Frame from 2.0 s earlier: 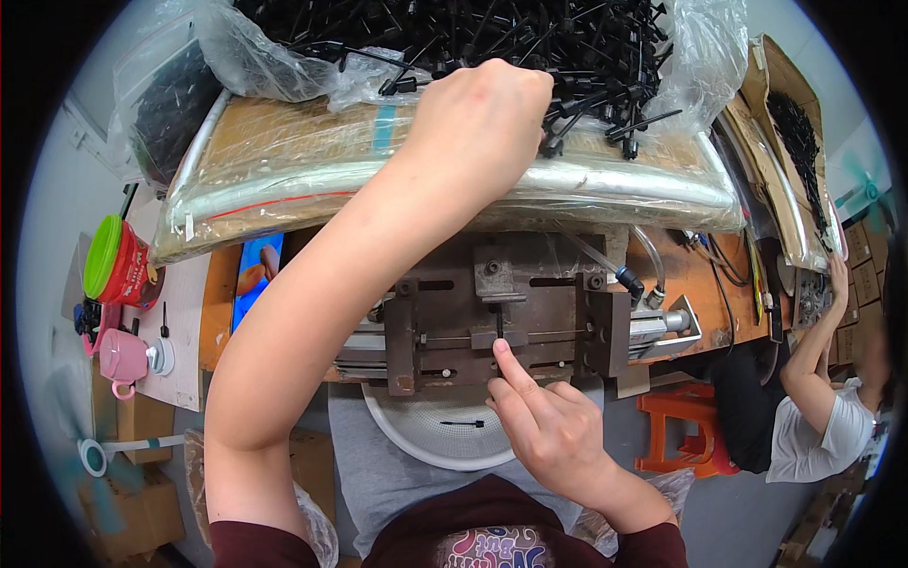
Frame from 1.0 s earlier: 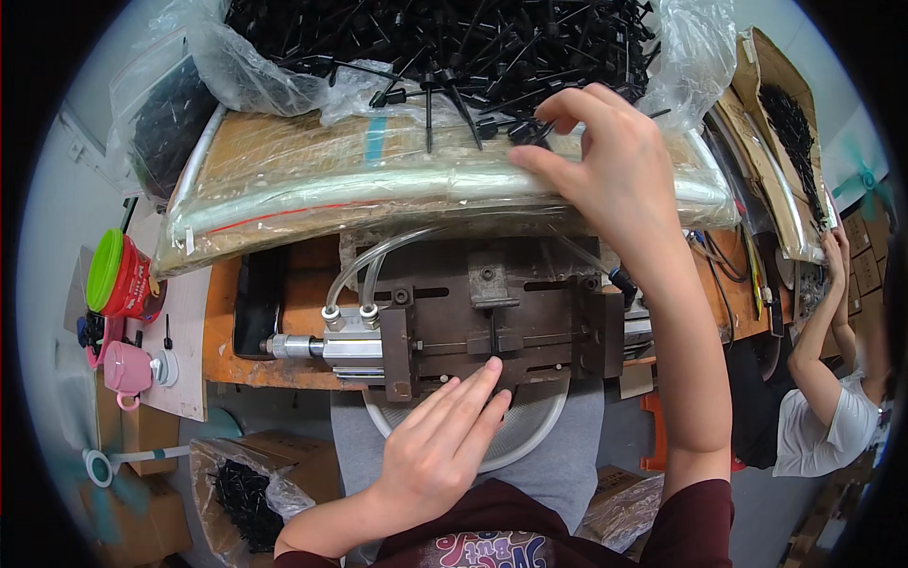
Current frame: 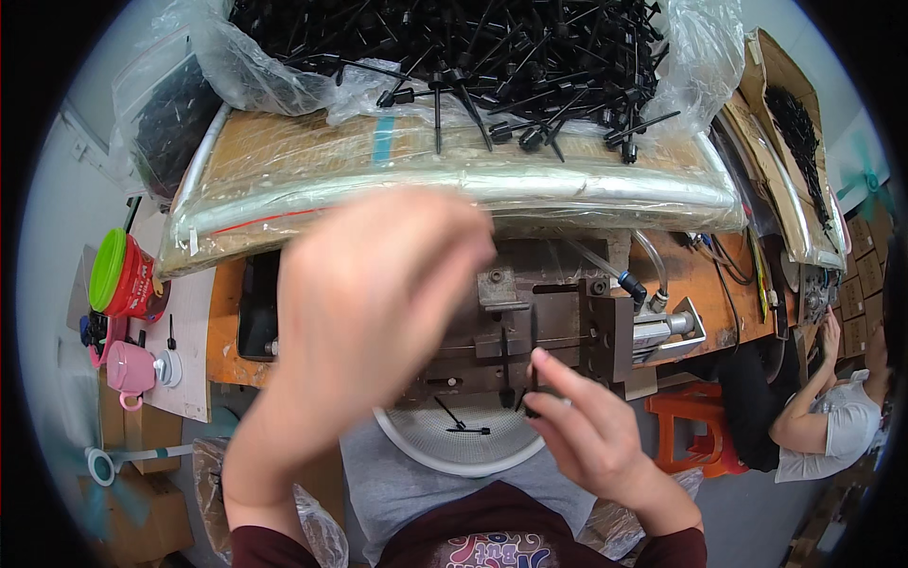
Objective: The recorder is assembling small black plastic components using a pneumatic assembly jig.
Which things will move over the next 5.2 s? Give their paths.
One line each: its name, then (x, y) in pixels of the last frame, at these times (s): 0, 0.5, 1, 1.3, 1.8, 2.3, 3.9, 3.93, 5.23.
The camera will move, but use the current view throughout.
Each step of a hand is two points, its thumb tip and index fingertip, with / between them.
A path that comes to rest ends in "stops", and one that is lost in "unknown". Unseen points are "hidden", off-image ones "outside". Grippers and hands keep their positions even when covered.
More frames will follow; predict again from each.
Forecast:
black plastic stem part: (533, 362) (498, 333) (504, 367) hidden hidden hidden hidden hidden hidden
black plastic stem part: (437, 111) (443, 106) (398, 207) (505, 358) (500, 338) (500, 339) hidden hidden hidden
black plastic stem part: hidden hidden hidden (544, 129) (591, 138) (620, 252) hidden hidden hidden
black plastic stem part: hidden hidden hidden hidden hidden hidden (536, 107) (535, 106) (493, 343)
left hand: (462, 250)/(469, 222) (433, 106)/(442, 95) (442, 269)/(432, 178) (483, 444)/(502, 400) (501, 415)/(505, 392) (502, 423)/(507, 394) (491, 438)/(498, 411) (492, 435)/(500, 409) (512, 414)/(508, 379)
right hand: (542, 416)/(540, 394) (516, 416)/(508, 399) (573, 226)/(581, 200) (566, 118)/(557, 111) (606, 137)/(599, 124) (580, 327)/(613, 270) (531, 106)/(533, 95) (531, 108)/(534, 97) (543, 276)/(551, 264)

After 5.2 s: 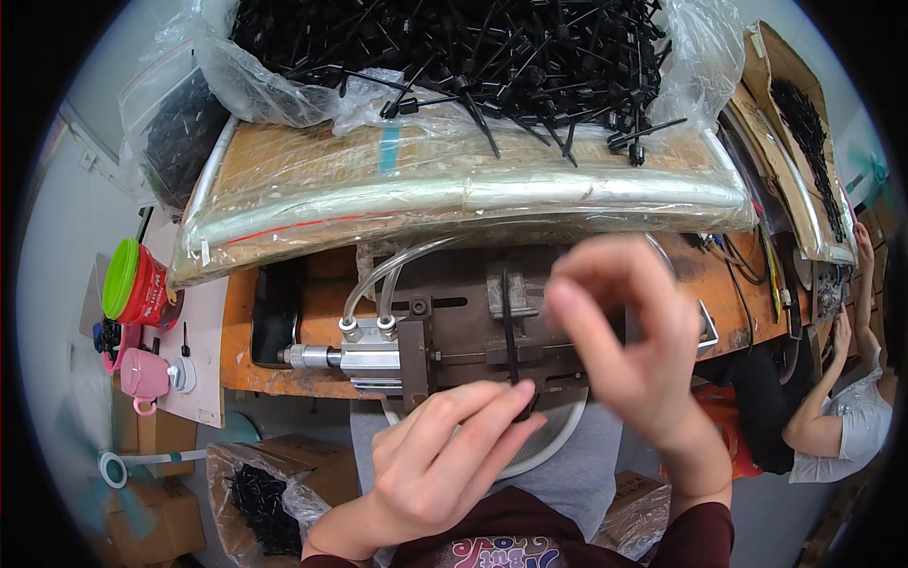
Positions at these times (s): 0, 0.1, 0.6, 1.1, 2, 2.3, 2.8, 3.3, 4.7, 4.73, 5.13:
black plastic stem part: (511, 348) (512, 362) (517, 342) (516, 377) hidden hidden hidden hidden hidden hidden hidden
black plastic stem part: hidden hidden (569, 116) (563, 308) (534, 395) (515, 347) (518, 341) hidden hidden hidden hidden
black plastic stem part: hidden hidden hidden hidden hidden hidden (578, 128) (606, 138) (520, 366) (518, 359) (519, 340)
black plastic stem part: hidden hidden hidden hidden hidden hidden hidden hidden (488, 423) (472, 425) (419, 408)
black plastic stem part: hidden hidden hidden hidden hidden hidden hidden hidden (442, 448) (435, 447) (401, 438)
left hand: (528, 419)/(525, 384) (522, 433)/(521, 404) (525, 419)/(522, 399) (532, 431)/(504, 374) (518, 478)/(525, 450) (517, 431)/(519, 406) (522, 421)/(523, 398) (525, 347)/(518, 268) (457, 438)/(474, 418) (452, 438)/(467, 423) (426, 429)/(452, 417)
right hand: (561, 281)/(569, 269) (570, 186)/(578, 176) (572, 122)/(578, 111) (636, 265)/(625, 248) (570, 362)/(556, 342) (608, 177)/(620, 158) (584, 143)/(589, 123) (647, 153)/(641, 144) (535, 442)/(536, 423) (533, 436)/(534, 417) (532, 421)/(532, 407)

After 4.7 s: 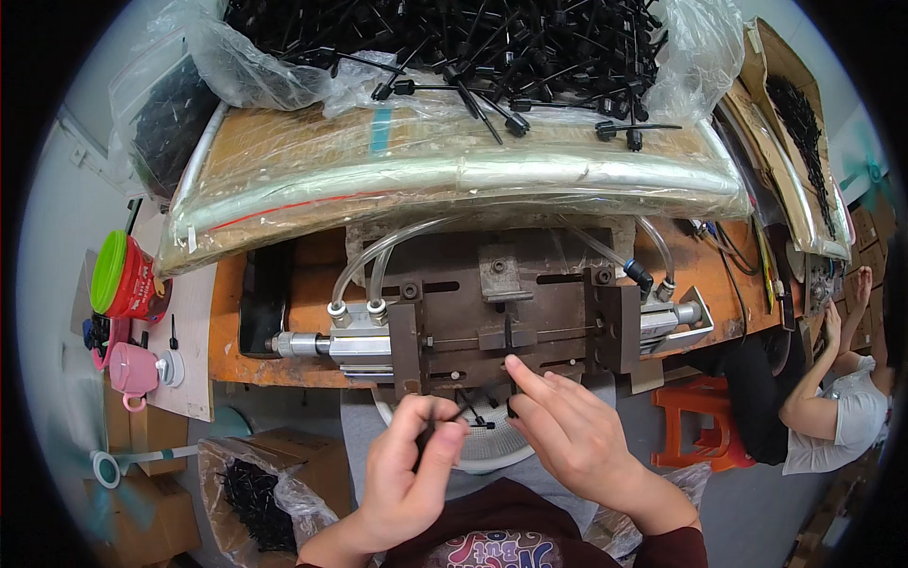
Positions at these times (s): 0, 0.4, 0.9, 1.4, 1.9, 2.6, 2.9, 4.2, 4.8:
black plastic stem part: (508, 344) (508, 324) (509, 359) hidden hidden hidden hidden hidden hidden
black plastic stem part: (463, 412) (409, 395) (460, 402) (506, 323) (504, 357) hidden hidden hidden hidden
black plastic stem part: (426, 435) (391, 425) (438, 433) (444, 432) (464, 381) (507, 323) (508, 354) hidden hidden
black plastic stem part: (501, 114) (501, 114) (501, 114) (501, 114) (501, 114) (544, 188) (551, 329) hidden hidden
black plastic stem part: hidden hidden hidden hidden hidden hidden hidden (513, 349) (509, 327)
left hand: (443, 425)/(458, 409) (416, 415)/(443, 403) (462, 428)/(485, 404) (473, 463)/(464, 377) (480, 445)/(467, 410) (511, 409)/(512, 383) (471, 300)/(477, 263) (507, 423)/(512, 400) (509, 404)/(512, 382)
right hand: (525, 422)/(525, 403) (523, 407)/(522, 393) (505, 464)/(490, 440) (522, 408)/(518, 391) (544, 207)/(548, 183) (560, 246)/(562, 206) (551, 386)/(555, 358) (563, 94)/(553, 83) (569, 119)/(567, 117)

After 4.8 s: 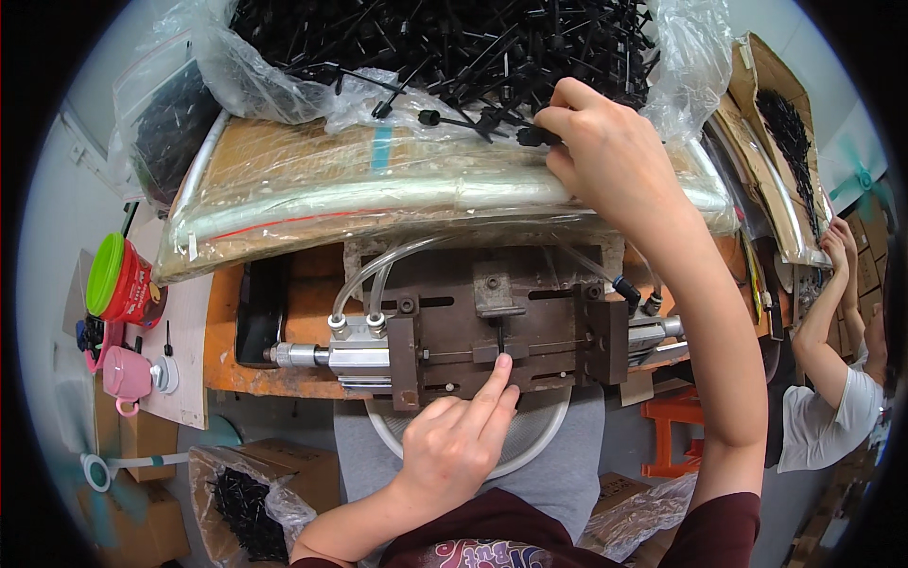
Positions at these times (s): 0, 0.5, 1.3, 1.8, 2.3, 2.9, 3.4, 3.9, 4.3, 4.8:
black plastic stem part: (501, 341) (501, 362) hidden hidden hidden hidden hidden hidden hidden hidden
black plastic stem part: (539, 136) (565, 136) (516, 376) (498, 363) (499, 345) hidden hidden hidden hidden hidden
black plastic stem part: hidden (600, 134) (623, 319) (633, 318) (580, 365) (498, 346) (498, 336) hidden hidden hidden
black plastic stem part: (448, 121) (448, 121) (448, 121) (448, 121) (448, 121) (448, 121) (462, 149) (484, 337) (500, 346) (498, 342)
black plastic stem part: hidden hidden hidden hidden hidden hidden hidden (524, 148) (528, 161) (585, 338)
black plastic stem part: hidden hidden hidden hidden hidden hidden hidden hidden (545, 138) (610, 374)
left hand: (501, 416)/(504, 395) (516, 442)/(516, 412) (470, 411)/(464, 345) (490, 437)/(494, 413) (495, 421)/(502, 396) (399, 131)/(408, 90) (429, 150)/(428, 133) (486, 417)/(487, 385) (507, 424)/(507, 405) (501, 418)/(501, 396)
right hand: (561, 140)/(559, 138) (589, 148)/(587, 125) (583, 347)/(581, 326) (673, 336)/(618, 273) (566, 418)/(581, 378) (518, 421)/(514, 407) (508, 418)/(509, 399) (550, 148)/(546, 130) (559, 165)/(552, 145) (587, 358)/(575, 317)

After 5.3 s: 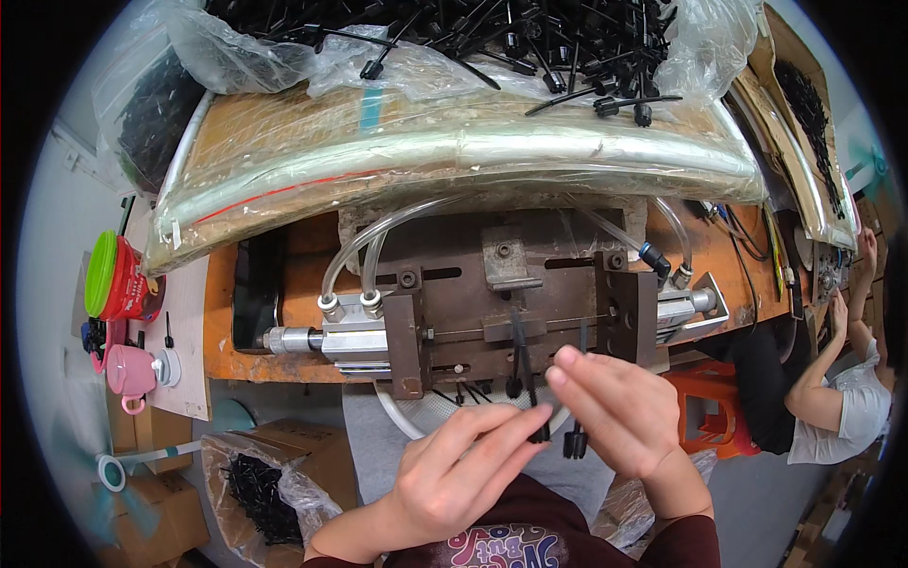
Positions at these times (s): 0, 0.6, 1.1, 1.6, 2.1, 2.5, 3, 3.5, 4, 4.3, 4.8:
black plastic stem part: (529, 386) (513, 319) hidden hidden hidden hidden hidden hidden hidden hidden hidden
black plastic stem part: (580, 398) (608, 365) (515, 318) (525, 325) hidden hidden hidden hidden hidden hidden hidden
black plastic stem part: hidden hidden (575, 78) (615, 107) (522, 323) (513, 319) (516, 330) hidden hidden hidden hidden
black plastic stem part: hidden hidden hidden hidden (621, 89) (566, 92) (678, 104) (517, 333) (519, 328) hidden hidden
black plastic stem part: hidden hidden hidden hidden hidden hidden (540, 95) (540, 97) (501, 204) (513, 327) (516, 316)
black plastic stem part: hidden hidden hidden hidden hidden hidden hidden hidden hidden (557, 97) (551, 158)
left hand: (527, 444)/(538, 409) (511, 406)/(519, 379) (573, 97)/(583, 67) (574, 118)/(599, 71) (516, 421)/(522, 388) (520, 403)/(521, 376) (525, 412)/(530, 377) (496, 100)/(511, 62) (506, 292)/(504, 218) (503, 418)/(510, 386) (511, 405)/(518, 377)
right hand: (574, 402)/(562, 370) (566, 430)/(591, 375) (538, 409)/(530, 388) (548, 383)/(553, 356) (640, 89)/(607, 54) (564, 101)/(563, 84) (675, 114)/(649, 71) (538, 415)/(536, 394) (536, 406)/(537, 382) (597, 97)/(573, 69) (592, 145)/(564, 117)

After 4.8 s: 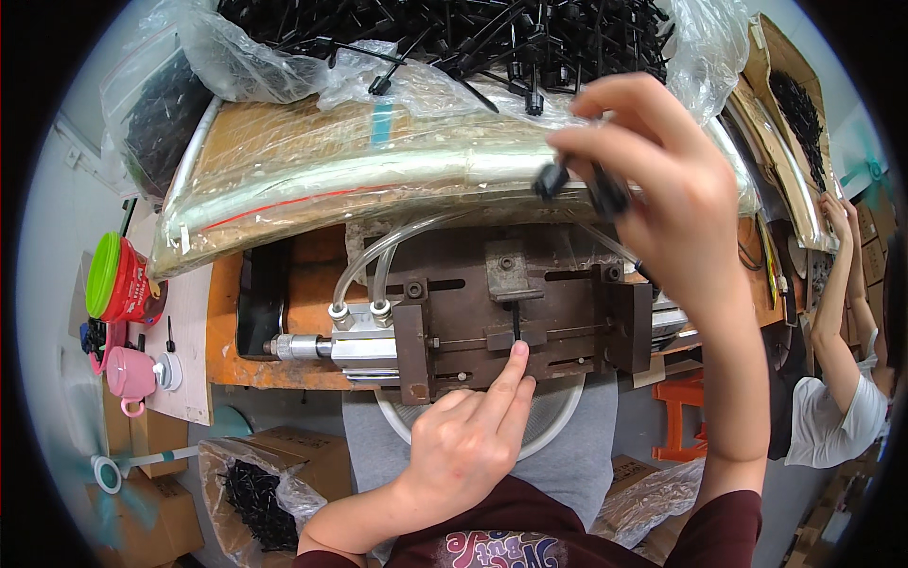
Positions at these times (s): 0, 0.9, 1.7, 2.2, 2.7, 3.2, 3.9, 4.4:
black plastic stem part: (553, 176) (515, 328) hidden hidden hidden hidden hidden hidden
black plastic stem part: (606, 189) (638, 401) hidden hidden hidden (541, 369) (519, 318) (519, 358)
left hand: (512, 411)/(519, 384) (513, 414)/(517, 390) (547, 466)/(538, 436) (542, 472)/(526, 447) (527, 491)/(502, 474) (467, 231)/(458, 194) (550, 120)/(544, 91) (547, 168)/(539, 132)
right hand: (591, 163)/(566, 137) (602, 476)/(611, 338) (572, 405)/(576, 383) (546, 425)/(555, 399) (538, 444)/(548, 418) (541, 427)/(543, 408) (538, 408)/(527, 388) (544, 369)/(553, 341)

